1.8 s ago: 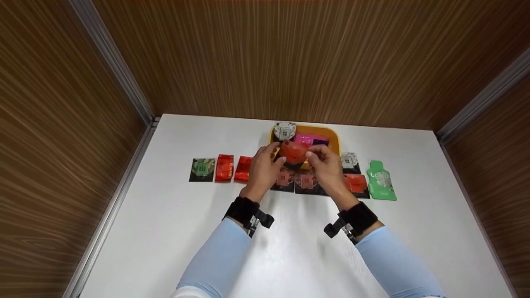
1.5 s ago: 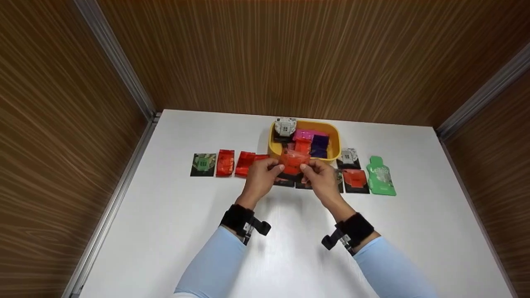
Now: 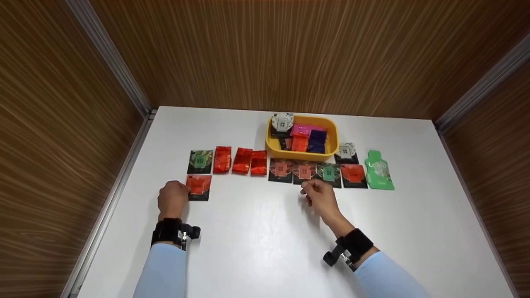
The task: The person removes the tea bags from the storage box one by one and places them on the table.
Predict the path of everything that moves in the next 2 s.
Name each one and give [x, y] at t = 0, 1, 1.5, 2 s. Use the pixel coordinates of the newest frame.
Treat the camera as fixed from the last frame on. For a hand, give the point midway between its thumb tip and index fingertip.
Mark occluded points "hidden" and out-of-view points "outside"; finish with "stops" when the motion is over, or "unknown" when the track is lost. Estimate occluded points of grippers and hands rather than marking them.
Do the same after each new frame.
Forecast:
left hand: [190, 188] [247, 158] [292, 147] [300, 145]
right hand: [307, 184] [315, 160] [313, 139] [311, 135]

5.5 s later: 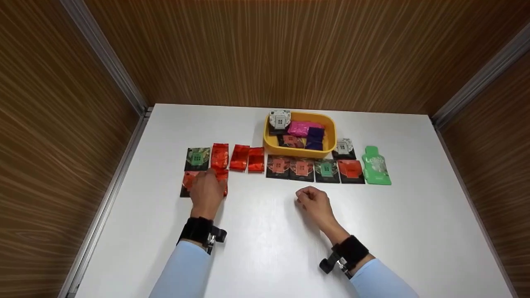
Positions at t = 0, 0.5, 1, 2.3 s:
left hand: [223, 177] [230, 176] [260, 152] [298, 151]
right hand: [302, 192] [308, 182] [320, 149] [313, 134]

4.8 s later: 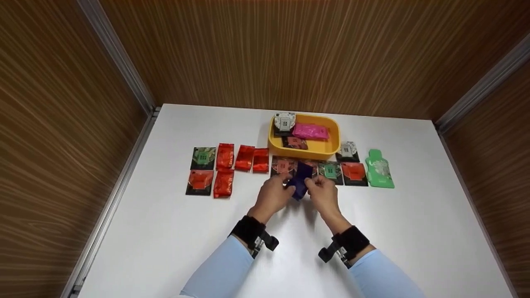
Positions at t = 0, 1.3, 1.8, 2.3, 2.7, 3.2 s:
dark purple tea packet: [301, 180] [263, 189] [253, 186] [247, 176] [246, 178] [244, 179]
left hand: [299, 180] [265, 182] [254, 182] [258, 183] [271, 174] [294, 146]
right hand: [311, 181] [289, 190] [292, 194] [293, 194] [303, 177] [313, 143]

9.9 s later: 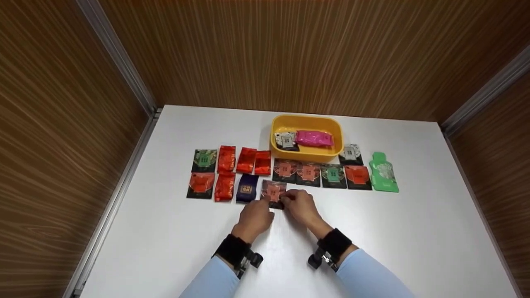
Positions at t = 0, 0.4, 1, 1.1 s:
left hand: [276, 203] [283, 189] [290, 150] unknown
right hand: [286, 196] [292, 186] [308, 146] unknown

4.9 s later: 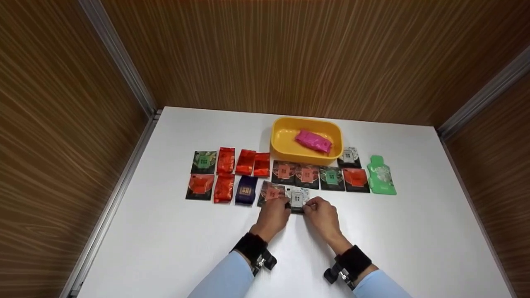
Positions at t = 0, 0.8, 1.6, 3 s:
left hand: [294, 205] [296, 202] [303, 165] unknown
right hand: [310, 205] [312, 203] [316, 166] unknown

